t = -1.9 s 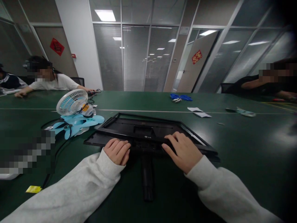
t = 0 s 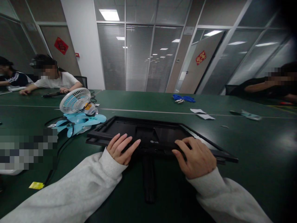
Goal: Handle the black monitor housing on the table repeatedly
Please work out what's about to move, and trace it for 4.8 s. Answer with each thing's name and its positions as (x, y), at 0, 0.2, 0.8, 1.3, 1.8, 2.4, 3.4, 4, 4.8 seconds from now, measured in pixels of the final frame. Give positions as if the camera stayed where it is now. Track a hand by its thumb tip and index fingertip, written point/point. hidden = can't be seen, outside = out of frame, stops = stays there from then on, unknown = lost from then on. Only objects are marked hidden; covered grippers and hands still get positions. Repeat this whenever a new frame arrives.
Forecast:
left hand: (130, 149)/(138, 142) (130, 149)/(138, 142) (129, 149)/(138, 143) (129, 149)/(135, 143) (128, 149)/(136, 143) (128, 148)/(136, 142) (128, 148)/(135, 141) (144, 149)/(143, 140) (116, 126)/(110, 120)
right hand: (173, 149)/(176, 143) (173, 149)/(176, 143) (175, 147)/(173, 140) (167, 150)/(166, 143) (170, 148)/(169, 141) (170, 148)/(169, 141) (169, 147)/(168, 141) (165, 156)/(165, 142) (188, 139)/(182, 133)

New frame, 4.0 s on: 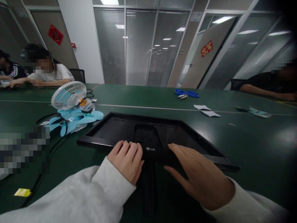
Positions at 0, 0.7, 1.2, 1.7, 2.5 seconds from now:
left hand: (142, 158)/(141, 146) (112, 126)/(105, 119) unknown
right hand: (169, 166)/(169, 148) (196, 144)/(188, 135) unknown

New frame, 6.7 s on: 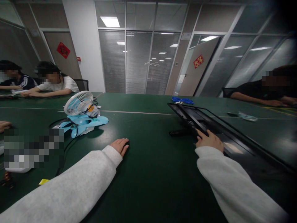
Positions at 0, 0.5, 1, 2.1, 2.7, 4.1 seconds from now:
black monitor housing: (209, 131) (187, 127) (156, 127) (151, 135) stops
left hand: (128, 145)/(128, 140) (128, 145)/(128, 140) (126, 141)/(129, 130) (130, 152)/(135, 144) (131, 151)/(140, 140) (132, 152)/(141, 145)
right hand: (199, 137)/(198, 130) (184, 142)/(176, 129) (175, 149)/(159, 138) (158, 141)/(161, 141) (164, 146)/(168, 142) (168, 143)/(167, 137)

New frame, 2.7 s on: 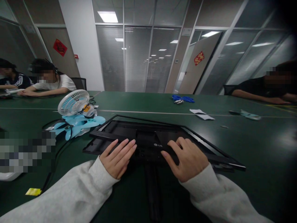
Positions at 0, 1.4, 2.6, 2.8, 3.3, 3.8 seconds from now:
right hand: (163, 153)/(168, 147) (168, 150)/(167, 142) (164, 153)/(162, 146) (162, 154)/(160, 146) (161, 156)/(158, 148) (162, 159)/(158, 151)

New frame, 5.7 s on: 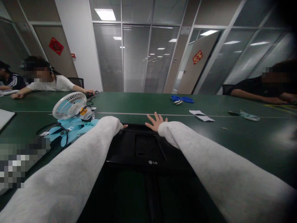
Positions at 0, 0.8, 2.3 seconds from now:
black monitor housing: (148, 147) (151, 150) (186, 137)
left hand: (127, 126)/(119, 120) (141, 145)/(138, 138) (124, 162)/(130, 149)
right hand: (145, 124)/(149, 117) (147, 164)/(143, 153) (178, 143)/(181, 140)

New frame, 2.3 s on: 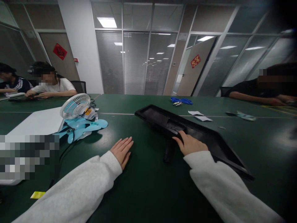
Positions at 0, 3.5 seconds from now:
black monitor housing: (183, 131) (219, 134)
right hand: (176, 137)/(179, 134) (211, 136)/(218, 139)

